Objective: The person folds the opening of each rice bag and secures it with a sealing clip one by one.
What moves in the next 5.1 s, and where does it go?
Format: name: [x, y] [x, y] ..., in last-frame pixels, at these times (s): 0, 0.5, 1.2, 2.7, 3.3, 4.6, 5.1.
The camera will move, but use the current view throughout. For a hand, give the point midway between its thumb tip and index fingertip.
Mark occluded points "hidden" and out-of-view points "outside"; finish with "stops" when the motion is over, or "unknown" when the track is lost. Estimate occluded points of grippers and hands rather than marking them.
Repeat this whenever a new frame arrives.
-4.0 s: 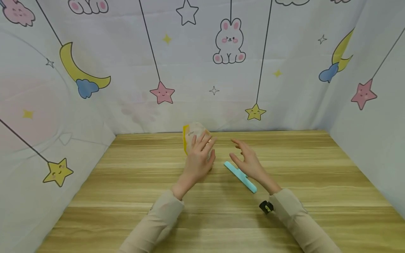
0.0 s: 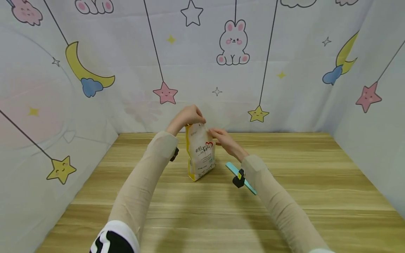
right hand: [204, 130] [204, 133] [204, 134] [207, 135] [209, 136] [223, 152] [230, 160]

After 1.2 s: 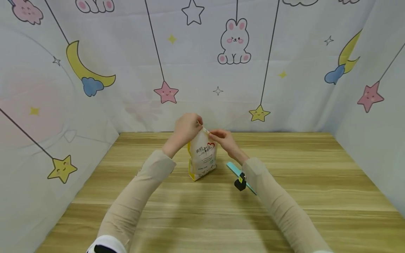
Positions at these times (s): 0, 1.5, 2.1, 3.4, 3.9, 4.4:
right hand: [205, 134] [208, 135] [209, 136] [224, 152] [230, 160] [237, 169]

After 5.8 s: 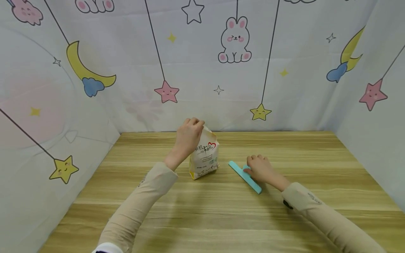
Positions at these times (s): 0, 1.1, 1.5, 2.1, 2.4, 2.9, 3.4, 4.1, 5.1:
turquoise sealing clip: [245, 176] [244, 164] [242, 159] [241, 146] [239, 141] [231, 131] [225, 125] [216, 125] [214, 128]
right hand: [243, 168] [243, 163] [242, 158] [238, 140] [237, 136] [231, 127] [226, 119] [218, 121] [215, 122]

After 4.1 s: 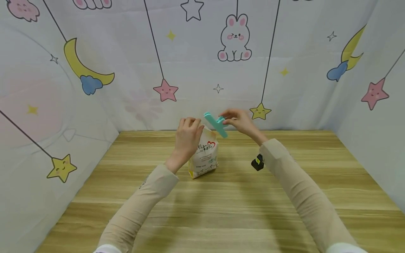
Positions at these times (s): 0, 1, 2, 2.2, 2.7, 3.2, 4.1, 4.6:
turquoise sealing clip: [216, 124] [213, 127] [209, 128] stops
left hand: [199, 123] [199, 123] [195, 121] [192, 119] [188, 114] [189, 122] stops
right hand: [218, 120] [214, 121] [210, 122] stops

